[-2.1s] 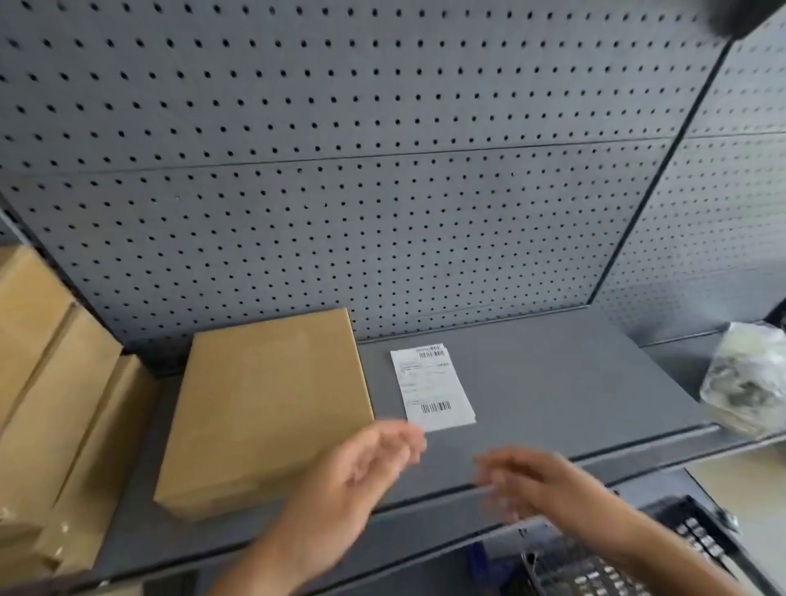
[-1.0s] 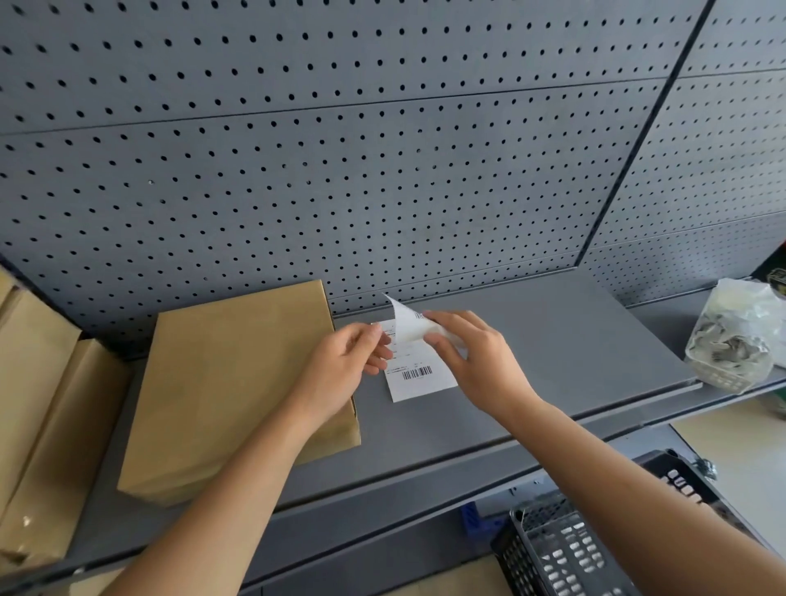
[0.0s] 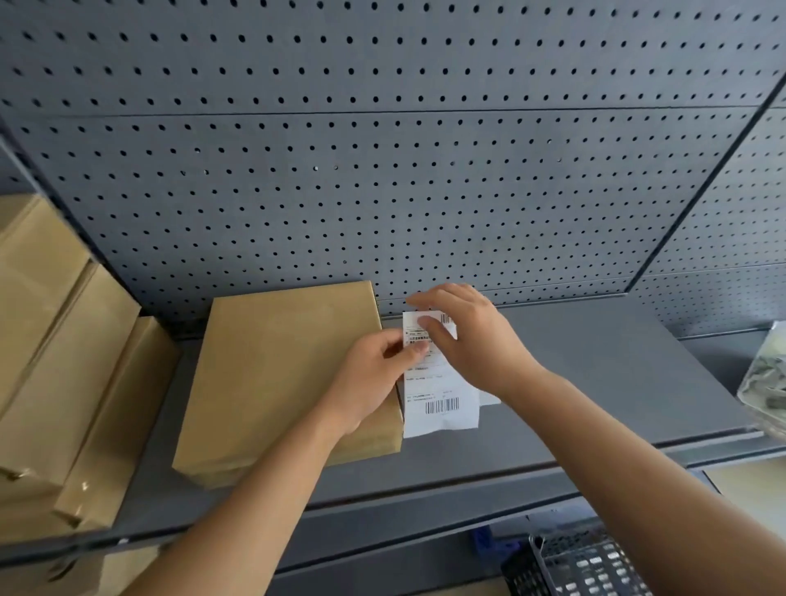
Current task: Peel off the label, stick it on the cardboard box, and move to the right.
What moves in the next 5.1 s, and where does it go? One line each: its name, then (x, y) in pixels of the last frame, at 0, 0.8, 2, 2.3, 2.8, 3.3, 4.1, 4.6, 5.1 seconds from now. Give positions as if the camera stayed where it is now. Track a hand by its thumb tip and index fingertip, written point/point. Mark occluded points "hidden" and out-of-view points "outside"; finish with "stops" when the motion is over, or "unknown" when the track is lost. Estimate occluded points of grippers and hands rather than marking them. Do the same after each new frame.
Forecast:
white barcode shipping label: (437, 372) (433, 382) (430, 405) (418, 402) (402, 394) (418, 351) (408, 381) (411, 383) (418, 366)
left hand: (424, 344)/(433, 347) (401, 331)/(412, 337) (400, 335)/(414, 338) (401, 335)/(414, 342) (393, 330)/(402, 341) (384, 313)/(397, 331) (399, 308)/(414, 317) (410, 332)/(413, 342) (400, 336)/(390, 328)
right hand: (428, 320)/(413, 306) (429, 335)/(414, 325) (422, 343)/(402, 326) (421, 343)/(401, 332) (437, 334)/(433, 331) (473, 327)/(467, 321) (443, 326)/(436, 325) (439, 333)/(432, 334) (477, 308)/(458, 281)

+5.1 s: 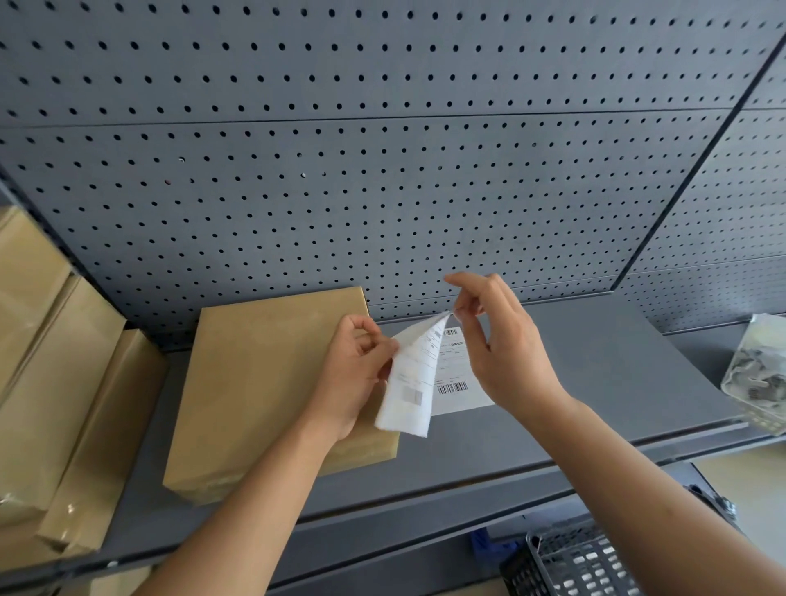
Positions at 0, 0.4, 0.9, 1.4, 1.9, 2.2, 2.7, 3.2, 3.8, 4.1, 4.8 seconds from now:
white barcode shipping label: (414, 372) (422, 360) (456, 327) (488, 308) (519, 300) (503, 309) (407, 335) (295, 338) (289, 361) (290, 366) (291, 371)
blank white backing paper: hidden hidden (417, 342) (433, 366) (461, 392) (452, 389) stops
left hand: (393, 341)/(383, 334) (393, 336)/(416, 346) (424, 360)/(412, 344) (417, 370)/(426, 358) (419, 362)/(430, 355) (426, 331)/(432, 332) (404, 308)/(399, 305) (256, 314)/(265, 317) (247, 345)/(246, 337) (254, 350)/(245, 337) (260, 351)/(253, 318)
right hand: (469, 311)/(449, 285) (479, 303)/(461, 298) (513, 290)/(489, 280) (553, 264)/(529, 252) (579, 254)/(555, 243) (548, 264)/(525, 257) (433, 268)/(413, 262) (331, 303)/(319, 308) (317, 333)/(312, 331) (316, 336)/(320, 319) (318, 342)/(323, 322)

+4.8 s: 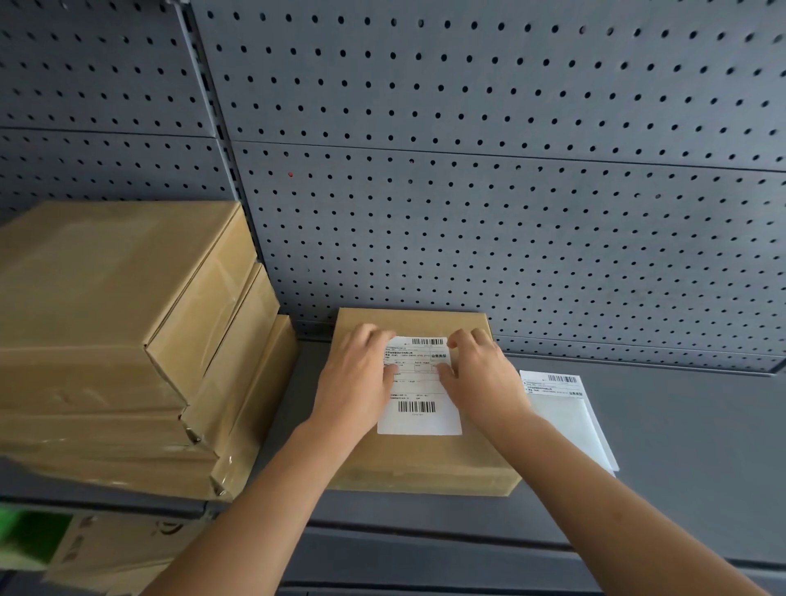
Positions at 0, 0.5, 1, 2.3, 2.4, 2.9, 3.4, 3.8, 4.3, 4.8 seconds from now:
brown cardboard box: (415, 392) (415, 392) (415, 392) (415, 392) (415, 392) (415, 392) (420, 399) (503, 379) (703, 401) (764, 430)
white barcode shipping label: (419, 385) (413, 384) (415, 385) (417, 388) (417, 388) (417, 388) (422, 391) (519, 377) (770, 398) outside
left hand: (395, 360)/(392, 328) (408, 365)/(404, 329) (389, 360)/(382, 325) (408, 450)/(408, 394) (404, 453)/(402, 394) (336, 426)/(308, 383) (355, 415)/(354, 402) (431, 395)/(429, 376) (660, 414)/(640, 398) (742, 449)/(690, 427)
right hand: (447, 363)/(452, 343) (415, 366)/(417, 339) (433, 368)/(444, 335) (413, 454)/(412, 400) (419, 459)/(419, 402) (503, 433)/(523, 395) (479, 421)/(479, 399) (583, 406)/(578, 381) outside outside

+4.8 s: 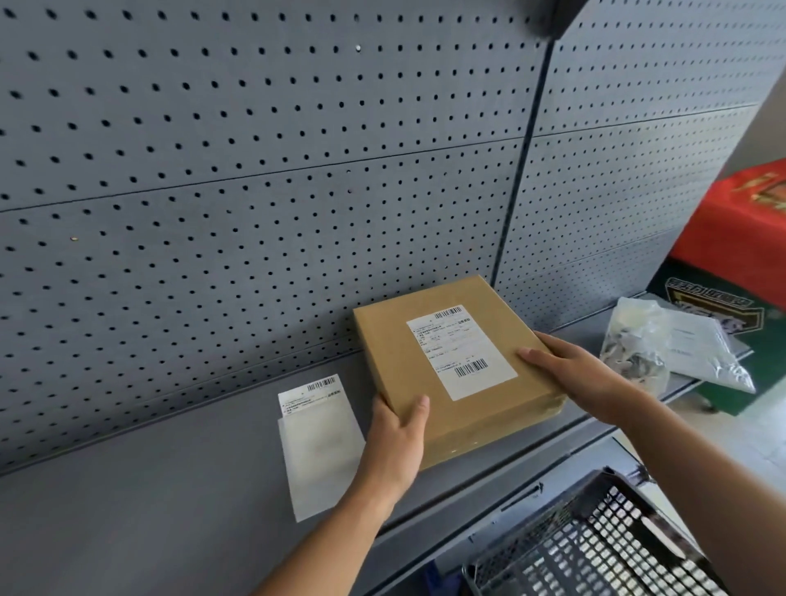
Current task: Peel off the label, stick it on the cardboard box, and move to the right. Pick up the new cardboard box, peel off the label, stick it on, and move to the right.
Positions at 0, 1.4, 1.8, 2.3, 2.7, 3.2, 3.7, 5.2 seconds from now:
brown cardboard box: outside outside outside outside outside outside (48, 450) (84, 514)
left hand: (423, 396)/(403, 389) outside unknown
right hand: (518, 348)/(515, 336) (60, 359)/(74, 315) outside outside outside outside (151, 388)/(144, 375) (302, 422)/(308, 391)

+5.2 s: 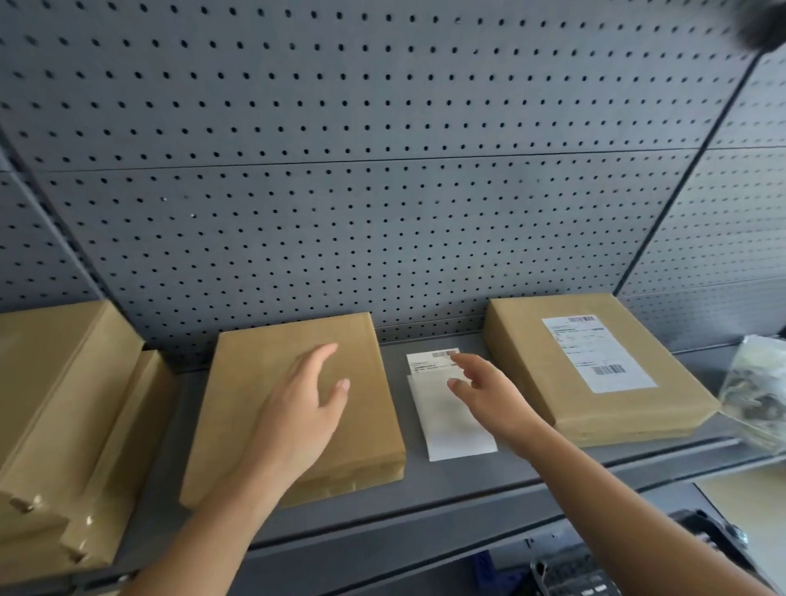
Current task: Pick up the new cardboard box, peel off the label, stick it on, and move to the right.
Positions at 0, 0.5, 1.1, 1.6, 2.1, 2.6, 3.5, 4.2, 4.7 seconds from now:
white barcode shipping label: (434, 362) (434, 362) (434, 362) (442, 367) (439, 376) (452, 379) (431, 356) (437, 362) (430, 366)
blank white backing paper: (450, 415) (451, 415) (468, 380) (490, 404) stops
left hand: (343, 374)/(334, 335) (436, 371)/(443, 357) (431, 372)/(441, 371) (419, 365)/(432, 363) (417, 364)/(431, 363) (417, 364)/(431, 362) (404, 323)/(416, 338) (416, 345)/(431, 338) (408, 322)/(421, 341)
right hand: (449, 377)/(451, 353) (450, 448)/(452, 405) (478, 424)/(483, 375) (418, 417)/(433, 392) (427, 406)/(437, 388) (432, 416)/(432, 388) (424, 376)/(425, 346) (430, 333)/(418, 322) (430, 333)/(418, 323)

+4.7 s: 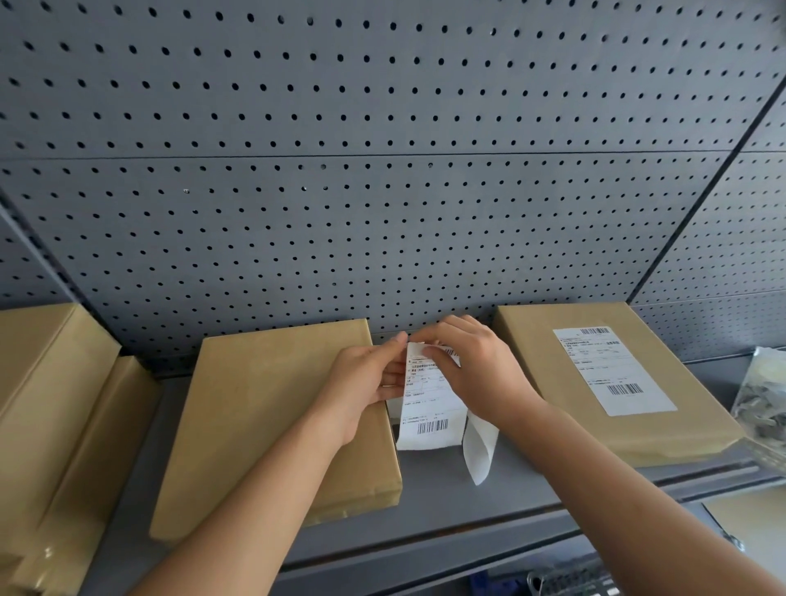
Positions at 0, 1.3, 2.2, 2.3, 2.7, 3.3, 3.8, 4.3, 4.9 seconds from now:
white barcode shipping label: (431, 396) (439, 401) (432, 391) (430, 378) (451, 370) (467, 367) (499, 324) (471, 323) (393, 353)
blank white backing paper: hidden hidden hidden hidden hidden (428, 359) (451, 396) (430, 382) hidden
left hand: (407, 336)/(420, 357) (406, 342)/(414, 353) (413, 352)/(420, 340) (411, 353)/(418, 338) (417, 353)/(429, 352) (435, 372)/(440, 350) (429, 393)/(444, 371) (388, 336)/(396, 339) (368, 324)/(375, 323)
right hand: (431, 348)/(417, 338) (438, 347)/(433, 347) (469, 338)/(460, 338) (475, 335)/(467, 335) (494, 323)/(486, 323) (509, 312)/(501, 311) (544, 275)/(534, 272) (517, 284)/(507, 277) (420, 292)/(404, 270)

